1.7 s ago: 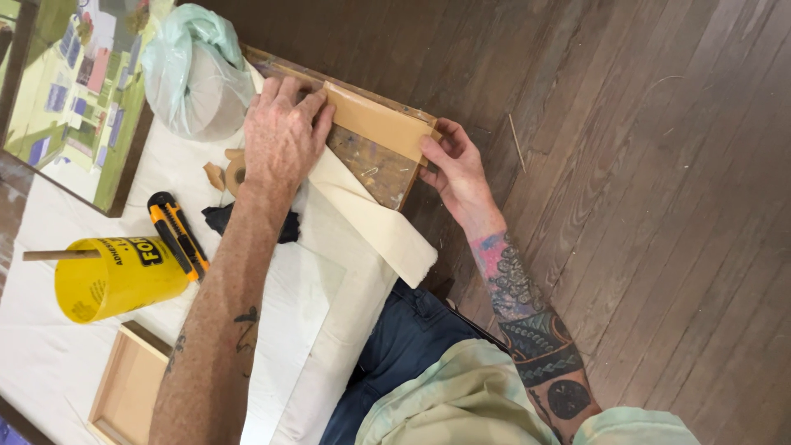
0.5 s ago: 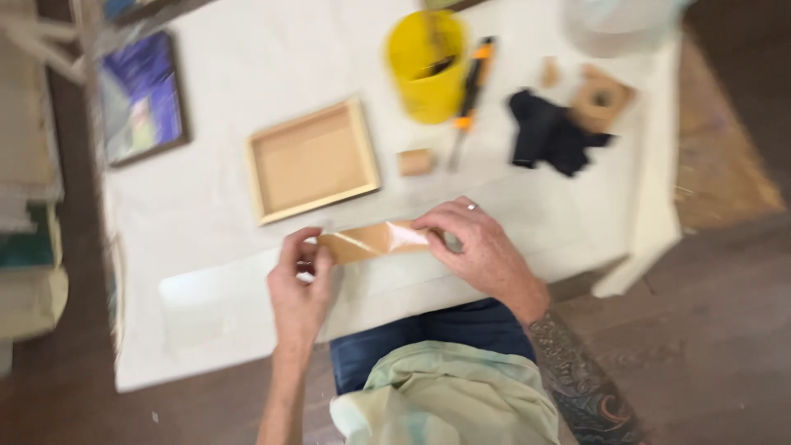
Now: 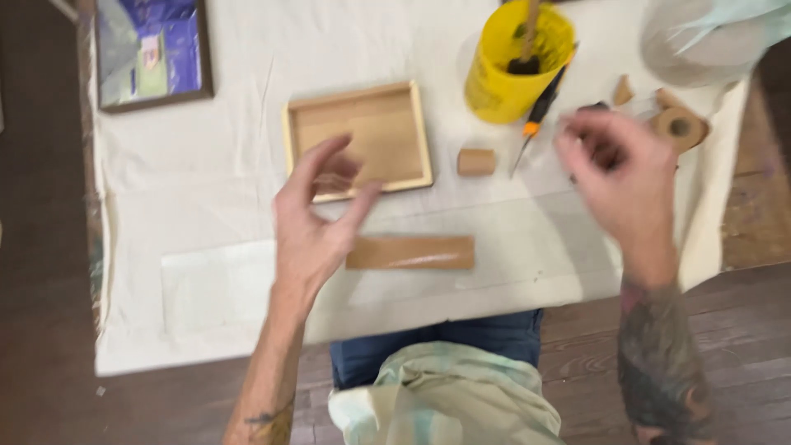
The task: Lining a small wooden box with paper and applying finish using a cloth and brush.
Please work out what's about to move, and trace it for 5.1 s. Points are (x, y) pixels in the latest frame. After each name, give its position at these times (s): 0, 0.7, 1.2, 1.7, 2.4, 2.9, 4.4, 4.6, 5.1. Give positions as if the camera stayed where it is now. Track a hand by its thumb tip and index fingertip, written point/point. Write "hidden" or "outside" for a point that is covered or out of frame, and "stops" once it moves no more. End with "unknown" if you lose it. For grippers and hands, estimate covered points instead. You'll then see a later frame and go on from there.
brown paper tape strip: (408, 252) (408, 252) (408, 252) (408, 252) (399, 252) (373, 248) (399, 253) (403, 250) (408, 251)
foam brush with wooden handle: (529, 35) (526, 46) (546, 40) (548, 36) (487, 220) (397, 253) (475, 260) (380, 260) (498, 252)
left hand: (377, 184)/(349, 139) (519, 126)/(514, 21) (513, 130)/(513, 29) (523, 120)/(504, 24) (343, 245)/(346, 230) (350, 269)/(356, 257) (347, 266)/(347, 263) stops
right hand: (565, 138)/(565, 121) (509, 65)/(527, 70) (546, 39)/(567, 43) (542, 41)/(565, 41) (504, 211)/(497, 206) (410, 248)/(410, 238) (489, 256)/(488, 242) (383, 259)/(386, 250) (516, 242)/(519, 227)

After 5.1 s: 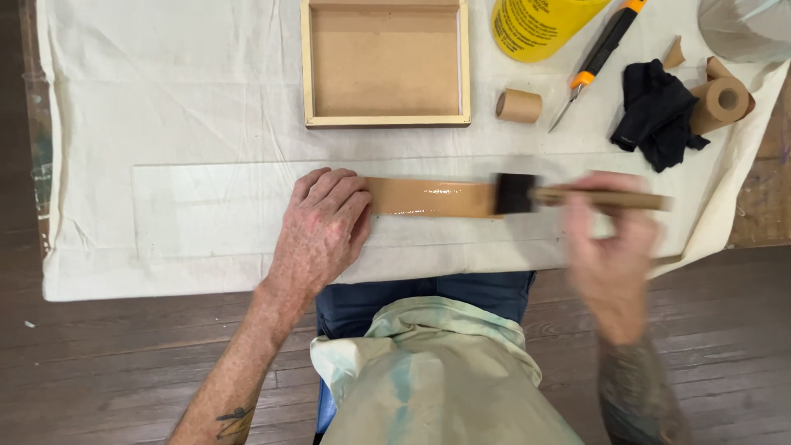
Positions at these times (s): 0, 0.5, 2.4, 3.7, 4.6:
brown paper tape strip: (426, 198) (434, 202) (438, 200) (365, 157) (386, 134)
foam brush with wooden handle: (577, 198) (638, 186) outside outside outside
left hand: (367, 203)/(368, 200) (370, 208)/(370, 202) (438, 241)/(462, 214) (368, 205)/(303, 129) (298, 160)/(281, 148)
right hand: (572, 194)/(579, 178) (637, 175)/(638, 171) outside (414, 170)/(423, 158) (458, 131)/(470, 115)

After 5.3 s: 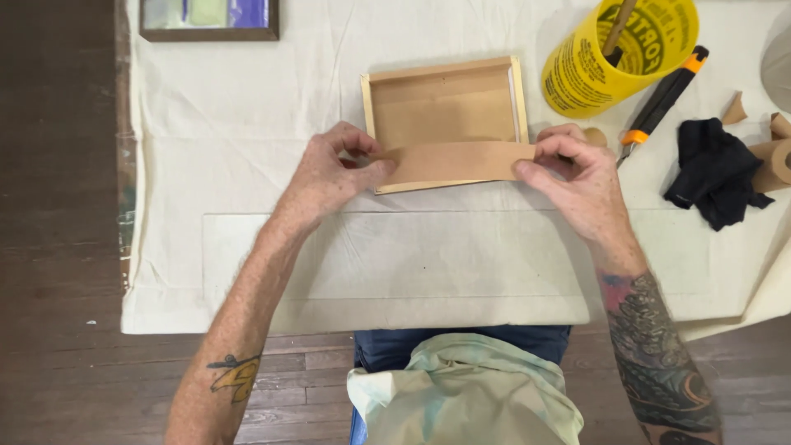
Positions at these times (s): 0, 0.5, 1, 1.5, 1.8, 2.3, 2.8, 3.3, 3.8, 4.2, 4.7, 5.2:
brown paper tape strip: (455, 162) (447, 158) (443, 164) stops
left hand: (391, 168)/(381, 158) (382, 167)/(373, 159) (381, 168)/(373, 171) (382, 170)/(372, 169) (383, 170)/(370, 168) (381, 168)/(368, 165) (380, 168)/(368, 165) (382, 170)/(370, 166) stops
right hand: (515, 165)/(529, 162) (506, 167)/(518, 164) (501, 163)/(510, 158) (499, 165)/(511, 165) (499, 166)/(510, 166) (499, 170)/(512, 169) (498, 173)/(510, 169) (499, 175)/(511, 169) (499, 175)/(508, 168) (500, 175)/(509, 165) (533, 167)/(546, 137) (502, 176)/(525, 139)

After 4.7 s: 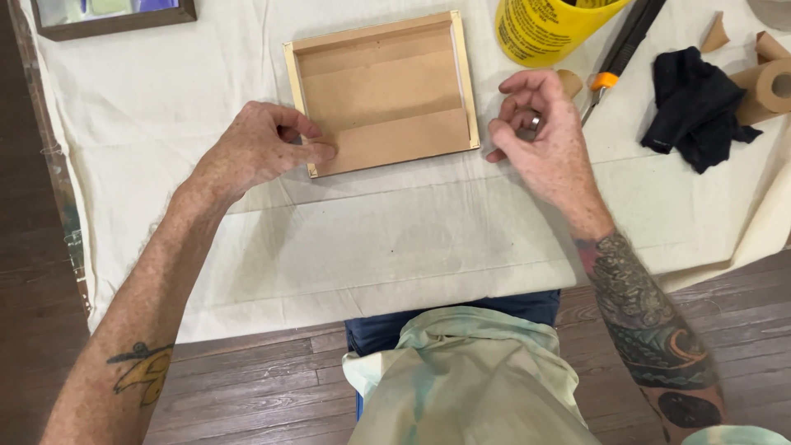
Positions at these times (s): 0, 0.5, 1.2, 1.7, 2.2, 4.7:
brown paper tape strip: (394, 141) (388, 143) (386, 142) (387, 142) (386, 142) (326, 199)
left hand: (329, 154)/(318, 150) (328, 154)/(315, 157) (323, 158)/(316, 156) (333, 169)/(305, 118) (337, 204)/(329, 175) outside/(175, 233)
right hand: (491, 129)/(500, 94) (458, 144)/(478, 99) (456, 144)/(477, 98) (458, 146)/(480, 97) (364, 222)/(341, 197) outside/(329, 314)

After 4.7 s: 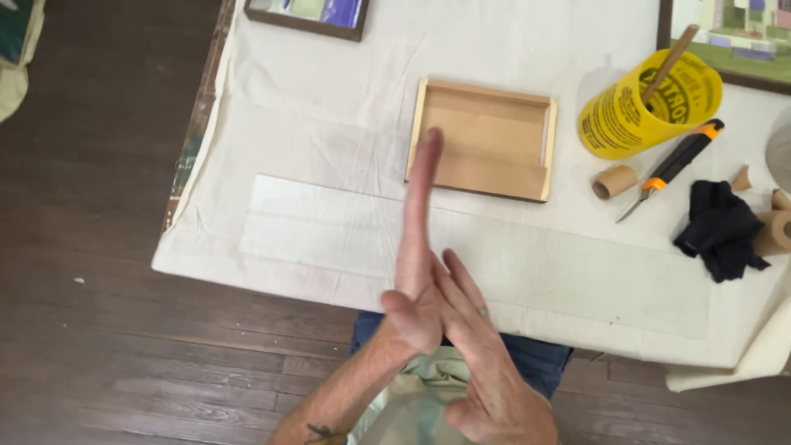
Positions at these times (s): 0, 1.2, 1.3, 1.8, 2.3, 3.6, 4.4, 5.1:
brown paper tape strip: (482, 176) (482, 176) (482, 176) (479, 157) (447, 154) (478, 168) (501, 169) (443, 162)
left hand: (377, 300)/(410, 145) (395, 344)/(473, 292) (431, 300)/(455, 275) (407, 181)/(406, 175) (408, 177)/(401, 181) (412, 177)/(406, 174) (413, 176)/(404, 178) (410, 172)/(418, 170)
right hand: (463, 417)/(425, 276) (472, 221)/(467, 144) (504, 199)/(508, 166) (530, 195)/(529, 186) (467, 184)/(466, 179) (525, 205)/(532, 194) (432, 196)/(435, 178) (457, 201)/(459, 182)

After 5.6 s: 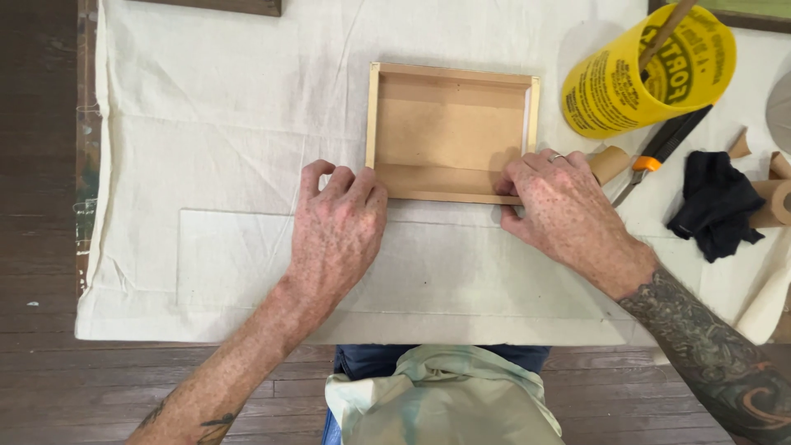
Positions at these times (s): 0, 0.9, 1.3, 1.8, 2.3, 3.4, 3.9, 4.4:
brown paper tape strip: (447, 185) (498, 186) (438, 187) (443, 190) (482, 186) (429, 189) stops
black cloth rag: (717, 204) (717, 204) (717, 204) (717, 204) (717, 204) (687, 219) (475, 191) (456, 190)
left hand: (370, 196)/(373, 198) (374, 189)/(375, 186) (377, 198)/(374, 199) (379, 207)/(374, 195) (395, 211)/(388, 186) (429, 244)/(413, 197) (402, 232)/(380, 197) (403, 233)/(377, 192)
right hand: (505, 210)/(509, 197) (406, 211)/(406, 190) (479, 211)/(484, 198) (515, 210)/(525, 198) (417, 209)/(425, 191) (730, 183)/(729, 164) (470, 194)/(447, 180) (457, 193)/(428, 184)

